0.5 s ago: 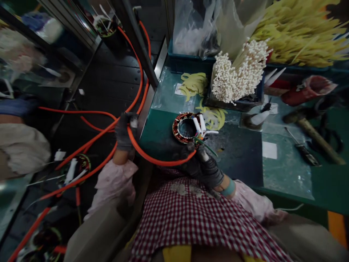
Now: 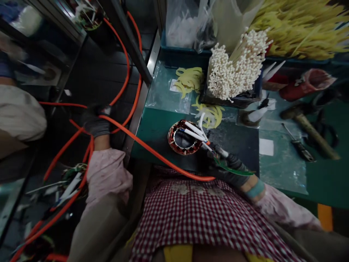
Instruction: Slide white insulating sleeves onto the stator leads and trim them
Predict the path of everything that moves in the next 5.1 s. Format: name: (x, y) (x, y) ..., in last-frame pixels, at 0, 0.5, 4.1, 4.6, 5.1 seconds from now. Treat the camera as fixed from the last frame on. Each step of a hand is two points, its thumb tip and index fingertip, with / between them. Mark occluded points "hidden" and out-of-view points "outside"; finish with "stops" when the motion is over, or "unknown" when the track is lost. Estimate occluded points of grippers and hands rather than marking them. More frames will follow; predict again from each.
curved green circuit board: (234, 170) (237, 147) (233, 147) stops
right hand: (213, 144)/(217, 161) (211, 133)/(205, 131) (212, 142)/(207, 138) (217, 148)/(210, 151) unknown

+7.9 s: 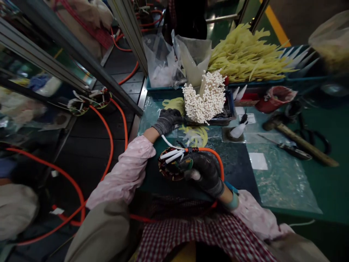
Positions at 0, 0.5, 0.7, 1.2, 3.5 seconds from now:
copper-wound stator with orange cable: (173, 164) (174, 164) (175, 163) (175, 164) (184, 174)
curved green circuit board: (189, 163) (191, 161) (194, 150) (198, 148) hidden
curved yellow insulating strip: hidden hidden (164, 117) (193, 152) hidden
left hand: (178, 126)/(181, 123) (176, 123)/(179, 126) (160, 122)/(163, 119) (178, 164)/(185, 159) (187, 187)/(177, 157)
right hand: (185, 171)/(178, 167) (188, 166)/(182, 162) (195, 147)/(188, 149) (193, 148)/(189, 154) (184, 175)/(188, 155)

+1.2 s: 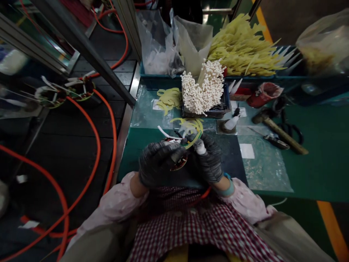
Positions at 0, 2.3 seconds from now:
copper-wound stator with orange cable: (173, 154) (181, 164)
left hand: (176, 153)/(184, 149) (184, 176)/(174, 147)
right hand: (193, 137)/(187, 144) (182, 164)/(186, 146)

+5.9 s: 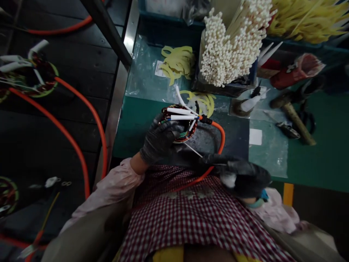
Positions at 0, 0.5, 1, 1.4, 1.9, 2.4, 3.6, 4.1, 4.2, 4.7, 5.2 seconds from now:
copper-wound stator with orange cable: (180, 124) (178, 124) (179, 124) (180, 124) (173, 124) (173, 129) (175, 124) stops
curved green circuit board: (183, 135) hidden hidden hidden hidden (181, 136) (185, 128) (184, 128) (185, 128) (185, 124) hidden
left hand: (184, 143)/(184, 132) (182, 142)/(184, 137) (183, 143)/(180, 138) (182, 142)/(182, 138) (183, 142)/(185, 135) (163, 141)/(171, 141) (174, 145)/(171, 136) (173, 146)/(171, 139) (173, 147)/(171, 139) (173, 146)/(173, 138) (174, 145)/(173, 136)

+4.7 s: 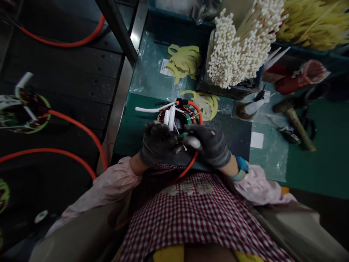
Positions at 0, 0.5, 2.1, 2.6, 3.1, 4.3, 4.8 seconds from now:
copper-wound stator with orange cable: (177, 124) (175, 122) (173, 124) (174, 123) (180, 137) hidden (205, 129)
curved green circuit board: (187, 124) hidden (183, 128) (183, 126) (188, 142) hidden hidden
small white glue bottle: (254, 108) (254, 108) hidden (263, 103) (191, 160) (218, 150) (225, 138)
left hand: (174, 145)/(175, 137) (176, 144)/(175, 136) (166, 146)/(157, 130) (177, 113)/(175, 104) (181, 140)/(181, 121) unknown
right hand: (180, 139)/(181, 132) (174, 130)/(181, 131) unknown

